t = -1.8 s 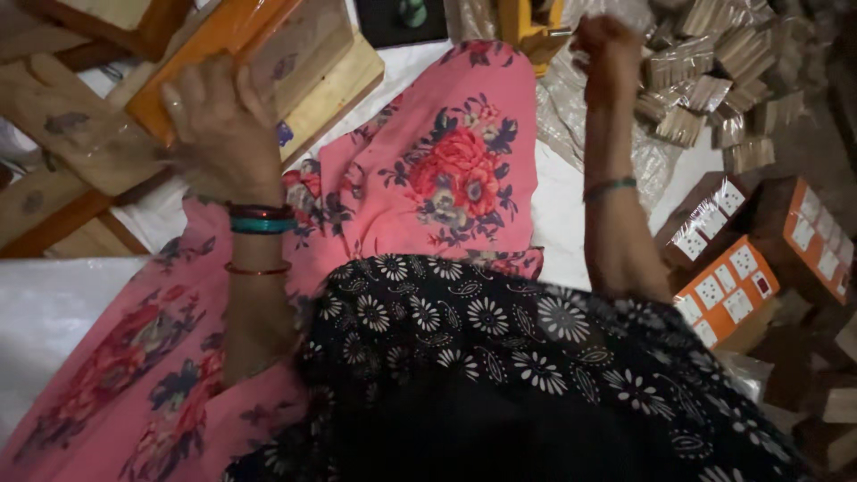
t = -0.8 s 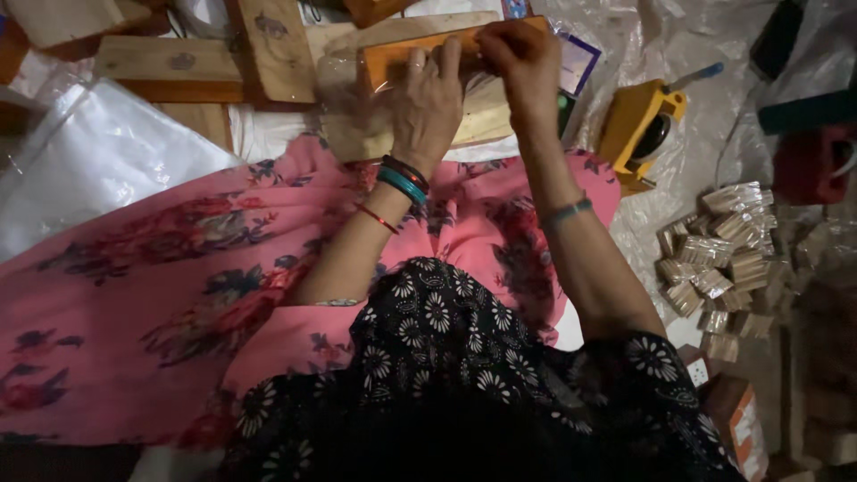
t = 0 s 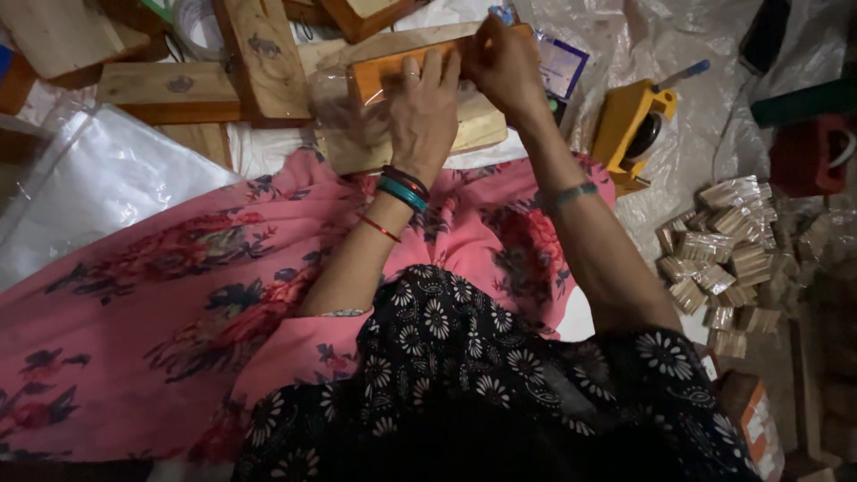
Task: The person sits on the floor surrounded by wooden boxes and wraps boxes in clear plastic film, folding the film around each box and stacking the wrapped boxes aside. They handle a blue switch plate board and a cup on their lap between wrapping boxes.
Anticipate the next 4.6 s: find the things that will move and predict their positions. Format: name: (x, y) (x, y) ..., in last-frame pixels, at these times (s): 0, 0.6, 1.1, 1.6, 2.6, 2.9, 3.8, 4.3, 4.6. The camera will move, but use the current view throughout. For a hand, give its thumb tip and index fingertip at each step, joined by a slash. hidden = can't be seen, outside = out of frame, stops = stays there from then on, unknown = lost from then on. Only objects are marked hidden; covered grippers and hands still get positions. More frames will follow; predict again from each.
left hand: (441, 93)/(452, 47) (448, 91)/(429, 52) (370, 87)/(371, 75) (394, 140)/(384, 97) (369, 124)/(366, 106) (376, 125)/(373, 107) (385, 118)/(382, 103) (387, 115)/(385, 97) (389, 122)/(385, 104)
right hand: (464, 59)/(483, 49) (518, 92)/(537, 97) (455, 75)/(476, 14) (442, 100)/(460, 12) outside outside (641, 150)/(637, 146) (600, 183)/(595, 181) (759, 136)/(757, 129)

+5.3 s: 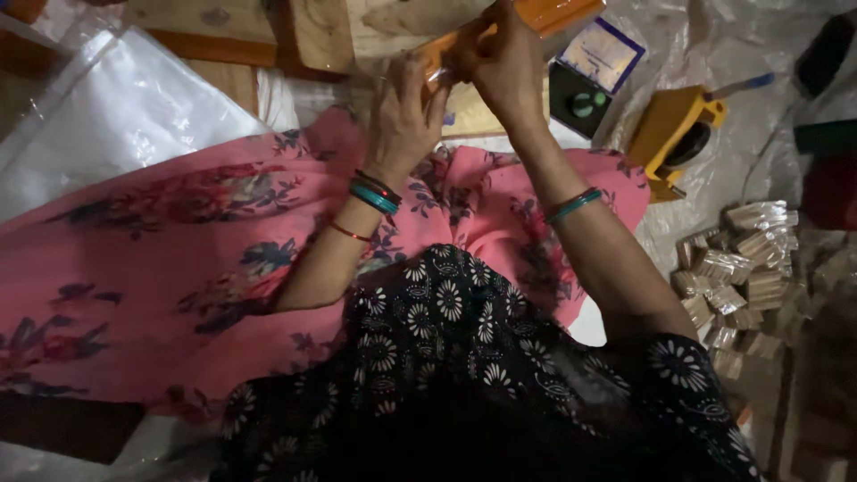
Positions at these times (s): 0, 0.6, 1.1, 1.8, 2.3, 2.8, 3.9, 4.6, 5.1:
orange-sided wooden box in clear plastic: (502, 37) (482, 44) (472, 53) (427, 62) (433, 66) (431, 60) (438, 67) (437, 71) (444, 69)
left hand: (444, 85)/(426, 51) (450, 85)/(442, 47) (445, 90)/(414, 33) (488, 73)/(506, 12) (502, 60)/outside (507, 52)/outside (504, 33)/outside (509, 38)/(524, 3) (510, 38)/(513, 22)
right hand: (456, 45)/(479, 30) (466, 72)/(491, 66) (524, 134)/(534, 138) (855, 153)/(849, 160) (667, 155)/(661, 151) (653, 200)/(651, 203) (533, 7)/(525, 11) (519, 15)/(536, 12) (532, 52)/(555, 40)

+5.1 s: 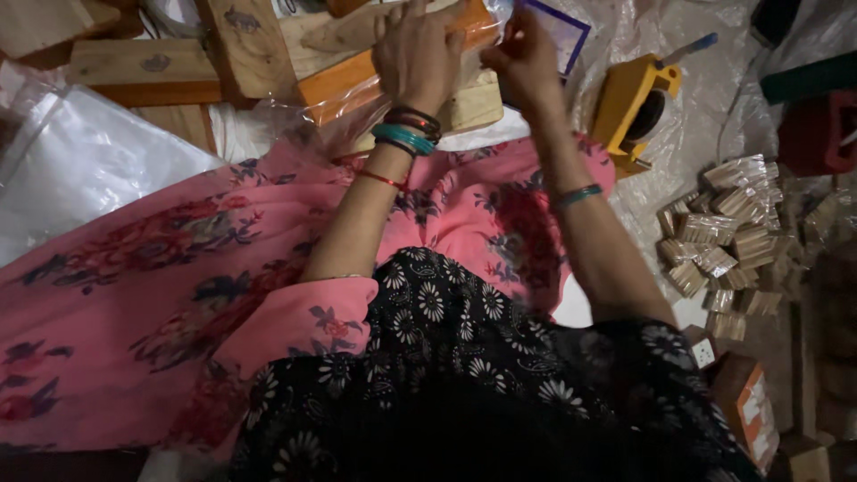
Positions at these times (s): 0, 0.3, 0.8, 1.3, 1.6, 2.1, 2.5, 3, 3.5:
left hand: (455, 33)/(456, 17) (453, 38)/(447, 14) (518, 461)/(549, 448) (304, 152)/(288, 106) (226, 142)/(180, 83) (232, 133)/(184, 76) (364, 131)/(333, 51) (334, 117)/(304, 41) (335, 113)/(305, 78)
right hand: (482, 44)/(502, 28) (453, 109)/(468, 107) (469, 129)/(471, 129) (727, 110)/(736, 104) (793, 157)/(777, 131) (580, 132)/(565, 117) (427, 174)/(421, 175) outside outside

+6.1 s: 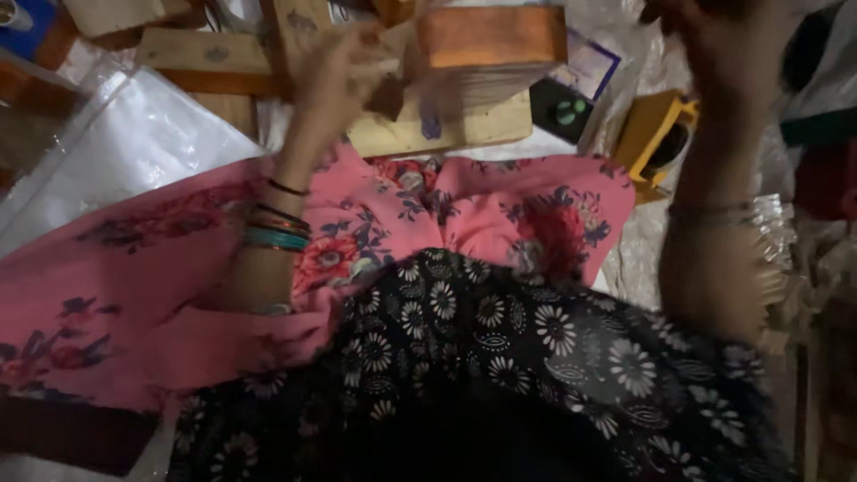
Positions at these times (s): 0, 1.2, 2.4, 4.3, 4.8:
orange-sided wooden box in clear plastic: (489, 56) (473, 51) (478, 55) (468, 37) (472, 58)
left hand: (374, 58)/(365, 28) (516, 109)/(528, 99) unknown

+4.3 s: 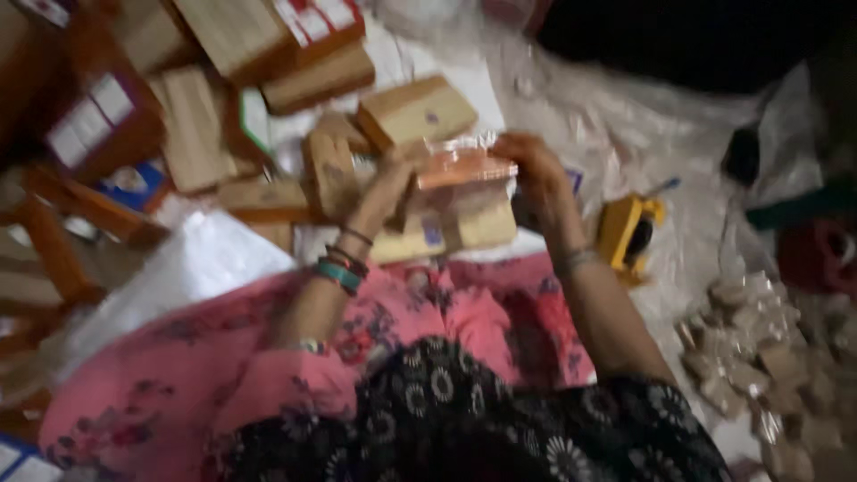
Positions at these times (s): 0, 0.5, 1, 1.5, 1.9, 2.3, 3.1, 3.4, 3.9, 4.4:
left hand: (424, 161)/(426, 144) (445, 163)/(440, 141) (471, 191)/(475, 170) (465, 194)/(471, 176) (472, 197)/(479, 171) (469, 198)/(475, 178) (472, 183)/(476, 169) (472, 187)/(472, 169) (481, 188)/(478, 169) (486, 188)/(494, 159)
right hand: (495, 150)/(489, 147) (503, 155)/(489, 148) (496, 190)/(483, 170) (489, 206)/(478, 168) (498, 214)/(488, 177) (677, 260)/(687, 247) (652, 251)/(647, 252) (641, 299)/(637, 304) (630, 233)/(624, 238) (502, 170)/(512, 162)

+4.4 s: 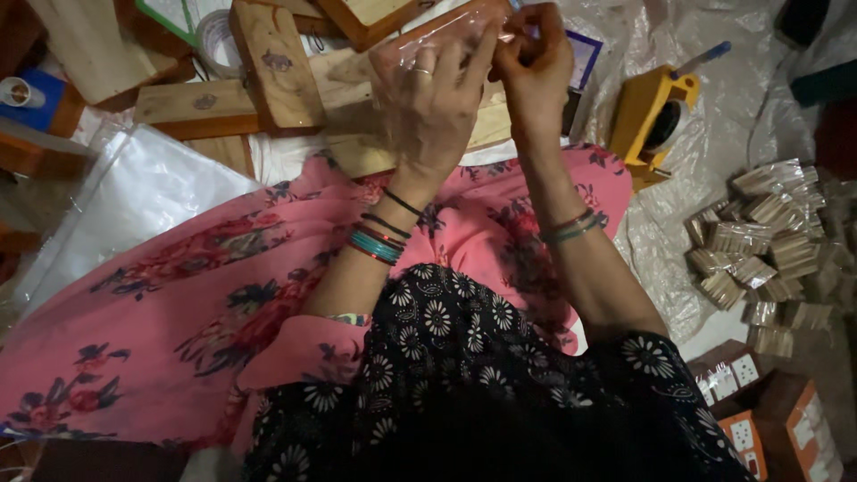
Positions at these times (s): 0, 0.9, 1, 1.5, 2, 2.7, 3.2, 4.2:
left hand: (474, 67)/(484, 20) (446, 74)/(463, 18) (452, 70)/(467, 11) (507, 451)/(529, 431) (416, 253)/(420, 211) (200, 103)/(109, 16) (309, 113)/(281, 68) (358, 157)/(356, 126)
right hand: (496, 38)/(509, 25) (462, 154)/(465, 157) (466, 147)/(467, 152) (737, 132)/(762, 114) (731, 141)/(731, 135) (833, 112)/(843, 103) (730, 225)/(754, 203) (721, 87)/(698, 65)

